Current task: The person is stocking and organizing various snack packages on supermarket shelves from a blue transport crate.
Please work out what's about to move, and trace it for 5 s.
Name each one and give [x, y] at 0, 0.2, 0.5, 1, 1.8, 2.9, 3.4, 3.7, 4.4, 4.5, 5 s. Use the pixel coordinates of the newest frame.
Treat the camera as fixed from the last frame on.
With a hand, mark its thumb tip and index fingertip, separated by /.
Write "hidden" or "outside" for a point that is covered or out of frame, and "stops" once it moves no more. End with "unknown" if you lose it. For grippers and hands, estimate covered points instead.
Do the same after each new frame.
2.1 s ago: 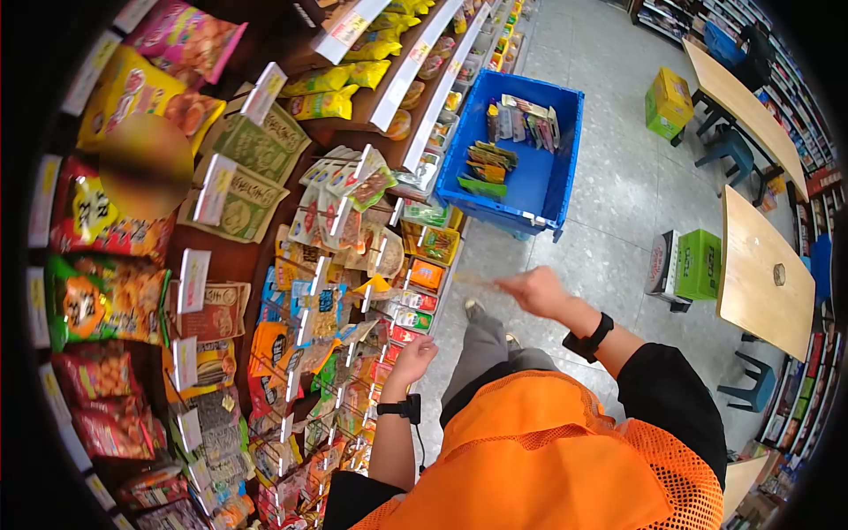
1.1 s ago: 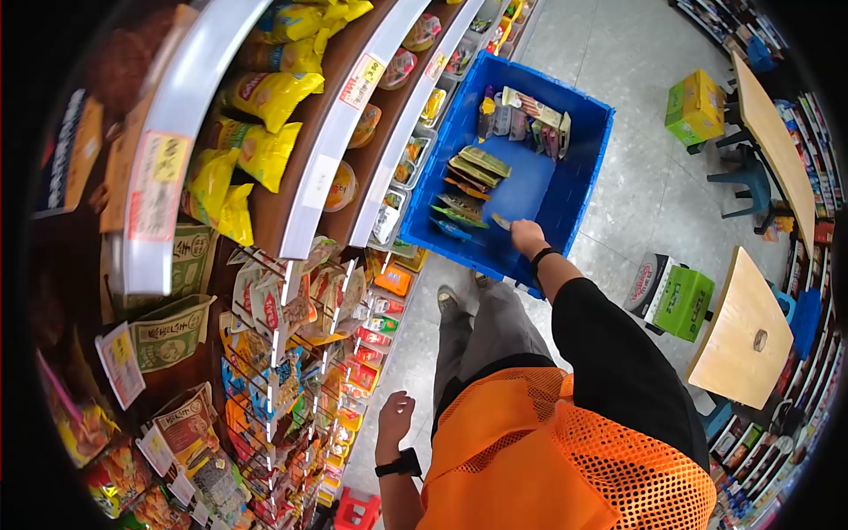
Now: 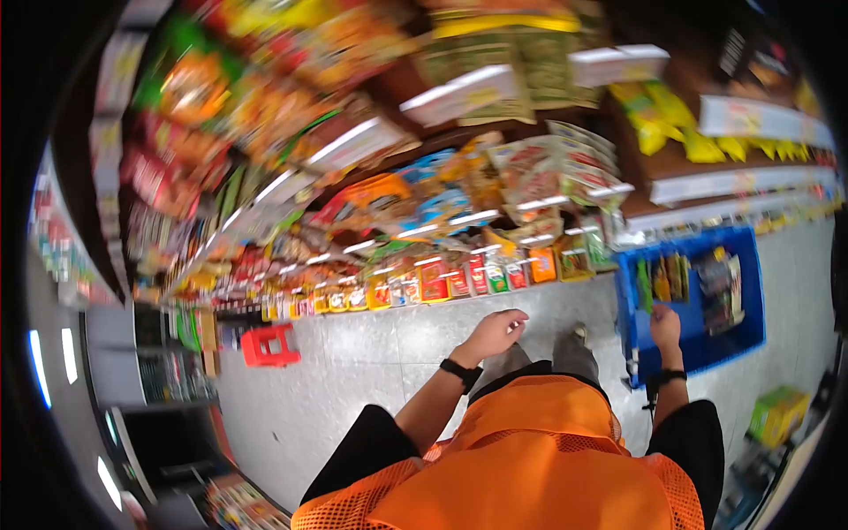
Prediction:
red-edged clear nut packet: hidden hidden hidden [329, 249] [329, 291] [662, 331] [658, 320] [648, 322] [637, 331] stops
left hand: [523, 321]/[525, 314] [465, 311]/[469, 304] [341, 292]/[337, 284] [315, 247]/[304, 231] [312, 278]/[313, 270] [563, 308]/[562, 298] [560, 327]/[556, 316] [534, 342]/[530, 331] [509, 322]/[504, 315] [496, 316]/[491, 308] [401, 281]/[400, 271]
right hand: [654, 312]/[653, 307] [602, 303]/[601, 298] [482, 298]/[484, 293] [415, 304]/[416, 296] [420, 297]/[421, 289] [666, 357]/[666, 357] [660, 331]/[658, 330] [653, 327]/[650, 324] [647, 321]/[646, 319] [631, 311]/[632, 309] [438, 286]/[434, 258]

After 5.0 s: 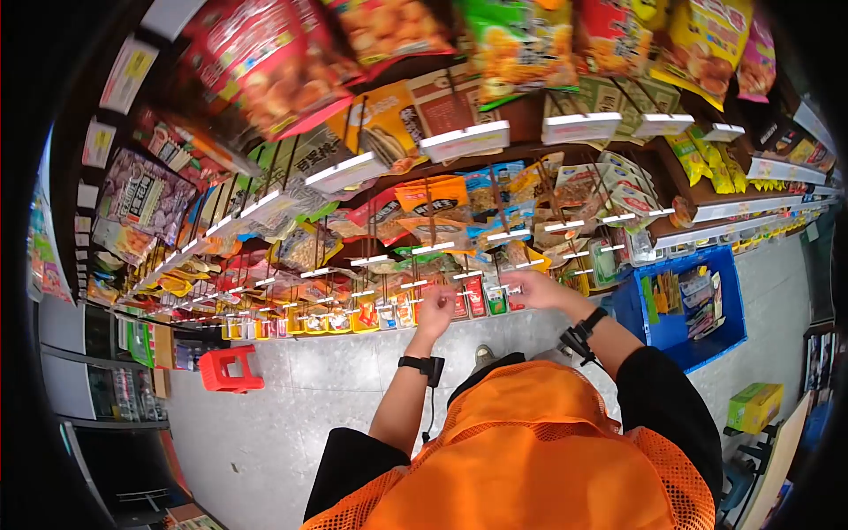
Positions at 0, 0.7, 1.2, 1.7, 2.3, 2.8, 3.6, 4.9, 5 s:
orange peanut packet: [435, 209] [441, 214] [439, 271] [469, 317] [666, 341] [689, 325] [660, 332] hidden hidden
blue peanut packet: [501, 212] [501, 212] [501, 212] [501, 212] hidden hidden hidden [508, 261] [509, 264]
left hand: [450, 294]/[449, 284] [429, 237]/[430, 236] [423, 267]/[429, 268] [457, 304]/[464, 301] [589, 299]/[590, 291] [607, 301]/[606, 297] [574, 318]/[572, 313] [485, 249]/[486, 243] [485, 256]/[487, 248]
right hand: [504, 297]/[496, 270] [467, 250]/[478, 208] [468, 258]/[468, 252] [498, 330]/[473, 313] [670, 353]/[674, 346] [686, 332]/[689, 331] [658, 334]/[658, 335] [535, 255]/[534, 259] [536, 259]/[532, 259]

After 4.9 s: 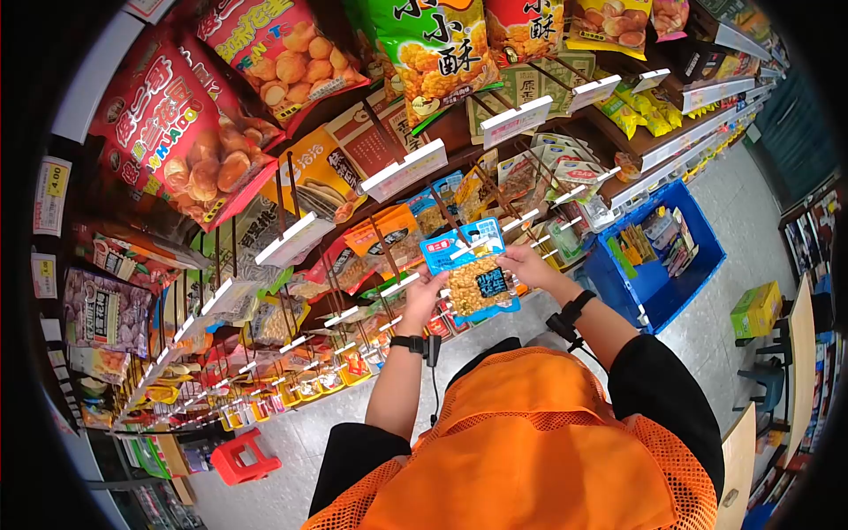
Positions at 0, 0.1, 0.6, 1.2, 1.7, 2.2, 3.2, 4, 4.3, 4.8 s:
blue peanut packet: [472, 273] [474, 276] [488, 304] [666, 278] [662, 269] [643, 280] hidden hidden [634, 287] [634, 287]
white and orange peanut packet: [519, 179] [519, 179] [519, 179] hidden hidden hidden [531, 189] [564, 280] [583, 314] [669, 260]
left hand: [446, 269]/[445, 262] [448, 275]/[447, 267] [461, 289]/[462, 283] [593, 261]/[591, 249] [590, 288]/[585, 285] [568, 314]/[565, 311] [527, 204]/[522, 213] [560, 260]/[565, 259] [588, 291]/[593, 286] [576, 281]/[570, 280]
right hand: [496, 257]/[496, 261] [499, 261]/[495, 262] [537, 301]/[528, 294] [656, 297]/[656, 294] [656, 283]/[654, 286] [629, 295]/[628, 297] [569, 208]/[572, 175] [611, 283]/[603, 274] [613, 309]/[609, 301] [674, 275]/[673, 272]

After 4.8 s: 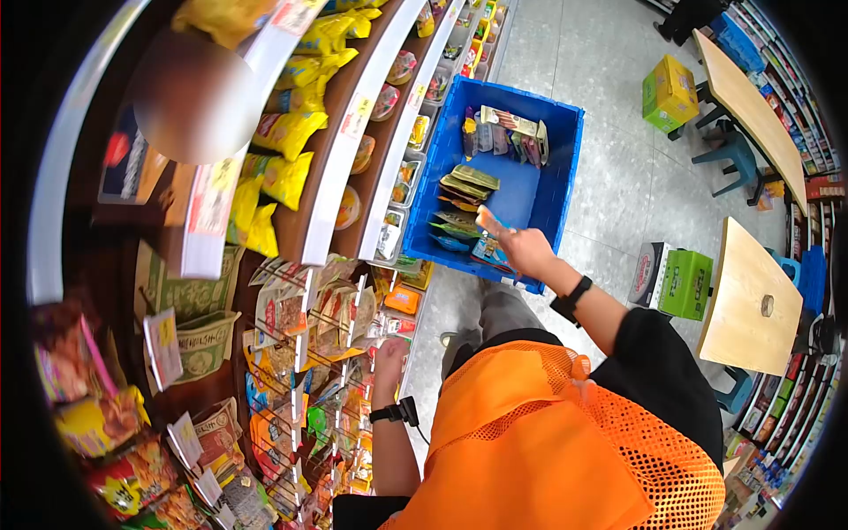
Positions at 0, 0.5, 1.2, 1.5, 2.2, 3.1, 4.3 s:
white and orange peanut packet: [492, 223] [506, 242] [508, 211] stops
white and green peanut packet: [309, 275] [309, 275] [309, 275] [309, 275] [339, 294] [409, 426] [504, 234]
left hand: [404, 342]/[403, 337] [428, 355]/[425, 354] [388, 357]/[386, 354] [371, 383]/[369, 379] [364, 400]/[362, 393] [395, 411]/[400, 396] [447, 366]/[443, 364]
right hand: [506, 244]/[504, 237] [503, 257]/[502, 257] [381, 285]/[353, 262] [321, 274]/[321, 252] [338, 256]/[335, 260] [394, 437]/[356, 445] [505, 261]/[505, 258]

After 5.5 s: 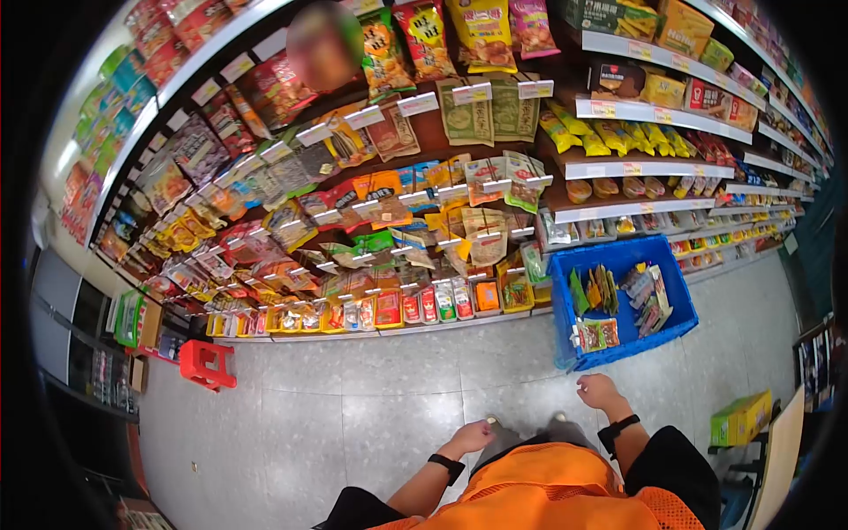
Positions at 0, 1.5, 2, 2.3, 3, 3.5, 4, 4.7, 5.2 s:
cream Franzzi cookie pack: [659, 291] [659, 291] [659, 291] [659, 291] [659, 291] [661, 287] [716, 226] [775, 187] [768, 158]
left hand: [494, 431]/[487, 425] [633, 413]/[629, 407] [716, 356]/[712, 357] [694, 355]/[688, 359] [662, 288]/[647, 290] [663, 285]/[657, 290] [719, 229]/[716, 227] [779, 205]/[774, 197] [778, 193]/[773, 186]
right hand: [579, 390]/[579, 383] [690, 477]/[687, 480] [725, 417]/[722, 420] [743, 375]/[742, 376] [747, 256]/[745, 253] [739, 241]/[737, 240] [740, 223]/[733, 220] [780, 192]/[776, 186] [769, 152]/[763, 152]

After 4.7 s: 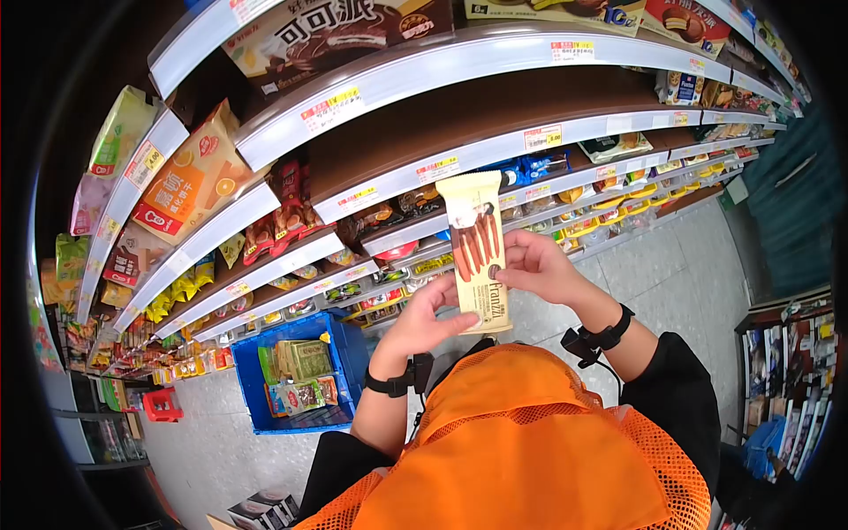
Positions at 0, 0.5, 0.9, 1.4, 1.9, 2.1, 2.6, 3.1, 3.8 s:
cream Franzzi cookie pack: [478, 252] [393, 190] [348, 156] [382, 125] hidden hidden hidden [335, 168] [335, 168]
second cream cookie pack: hidden hidden hidden hidden hidden [342, 397] [342, 397] [350, 396] [267, 377]
left hand: [474, 317]/[475, 279] [425, 310]/[420, 279] [390, 368]/[385, 350] [344, 383]/[343, 369] [322, 389]/[323, 393] [331, 392]/[331, 392] [340, 401]/[333, 386] [344, 395]/[344, 393] [255, 390]/[256, 379]
right hand: [500, 270]/[491, 247] [401, 163]/[397, 164] [362, 125]/[362, 122] [385, 105]/[386, 100] [328, 170]/[352, 126] [322, 182]/[349, 138] [327, 165]/[352, 134] [315, 236]/[309, 207] [314, 355]/[283, 327]

